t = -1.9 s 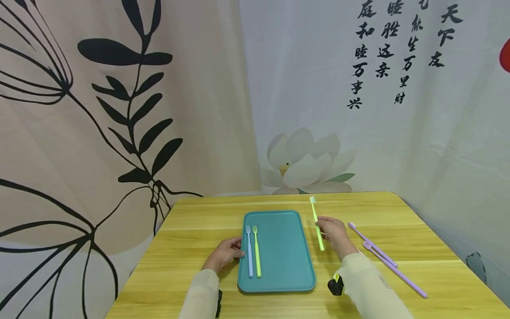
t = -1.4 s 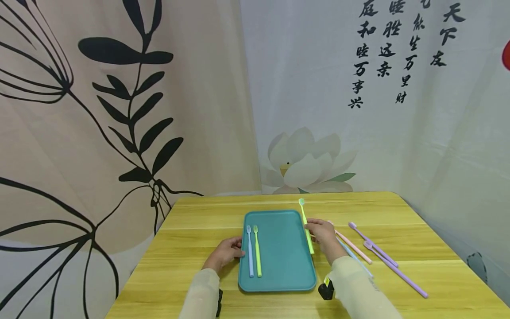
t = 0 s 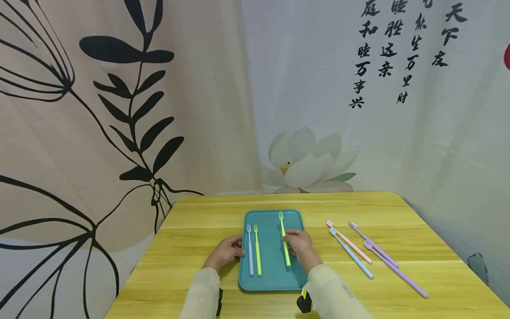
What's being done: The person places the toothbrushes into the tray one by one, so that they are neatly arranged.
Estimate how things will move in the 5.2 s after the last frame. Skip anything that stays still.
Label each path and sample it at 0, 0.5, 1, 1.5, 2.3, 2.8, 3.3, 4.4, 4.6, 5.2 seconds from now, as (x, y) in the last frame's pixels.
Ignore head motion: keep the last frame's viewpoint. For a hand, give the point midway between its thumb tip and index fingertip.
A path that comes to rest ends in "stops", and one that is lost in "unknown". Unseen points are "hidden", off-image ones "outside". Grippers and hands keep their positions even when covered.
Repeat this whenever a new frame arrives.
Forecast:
green toothbrush: (284, 240) (276, 245) (270, 248) (266, 250) stops
right hand: (278, 235) (270, 240) (264, 243) (261, 245) (260, 247) (260, 245) (267, 234) (337, 218) (349, 219) (374, 229)

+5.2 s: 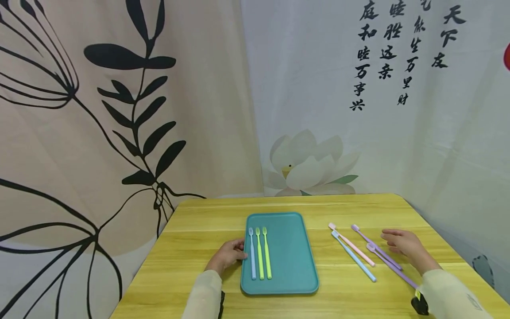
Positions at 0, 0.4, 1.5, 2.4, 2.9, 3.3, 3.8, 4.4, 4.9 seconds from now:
purple toothbrush: (378, 247) (378, 247) (378, 247) (385, 241) (383, 231) (364, 222) (342, 220) (326, 219) (316, 219)
right hand: (377, 232) (379, 239) (371, 245) (379, 240) (377, 230) (359, 221) (336, 219) (320, 220) (310, 220)

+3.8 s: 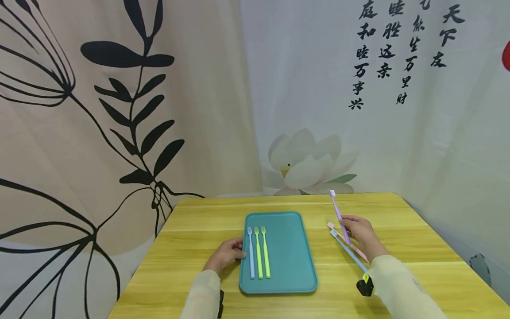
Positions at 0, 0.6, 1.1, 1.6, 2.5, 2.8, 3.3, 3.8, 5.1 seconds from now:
purple toothbrush: (340, 219) (325, 219) (315, 219) (303, 221) (287, 231) (284, 234) (281, 240) (277, 246) (274, 250)
right hand: (335, 218) (319, 219) (309, 219) (297, 222) (282, 232) (279, 236) (275, 241) (273, 247) (268, 251)

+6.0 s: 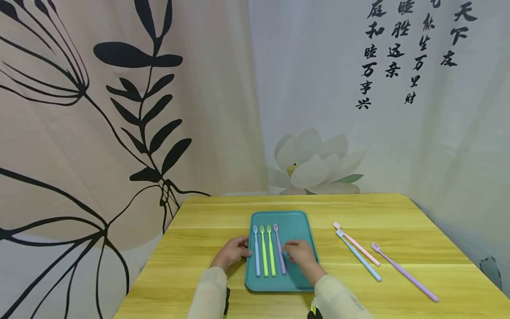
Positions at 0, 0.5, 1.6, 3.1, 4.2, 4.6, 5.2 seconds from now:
purple toothbrush: (406, 273) (406, 273) (406, 273) (406, 273) (406, 273) (406, 271) (394, 261)
right hand: (280, 245) (292, 236) (344, 230) (393, 260) (390, 265) (391, 262) (381, 251)

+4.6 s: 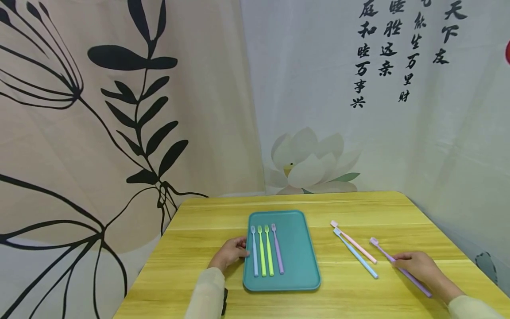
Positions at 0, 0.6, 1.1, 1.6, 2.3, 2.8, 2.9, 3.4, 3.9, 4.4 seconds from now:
purple toothbrush: (401, 268) (389, 258) (371, 247) (353, 244) (334, 239) (320, 239) (317, 239) (305, 238) (294, 240) (290, 242)
right hand: (386, 259) (377, 248) (360, 239) (342, 237) (325, 233) (312, 233) (310, 234) (299, 233) (289, 235) (286, 238)

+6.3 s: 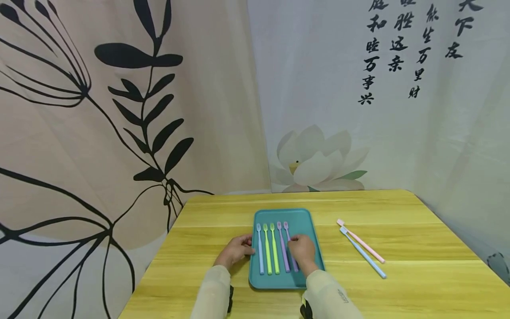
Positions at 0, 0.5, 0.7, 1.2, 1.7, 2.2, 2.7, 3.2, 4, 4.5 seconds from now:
right hand: (286, 241) (286, 235) (286, 230) (295, 224) (310, 216) (329, 212) (348, 218) (356, 231) (355, 238) (354, 240)

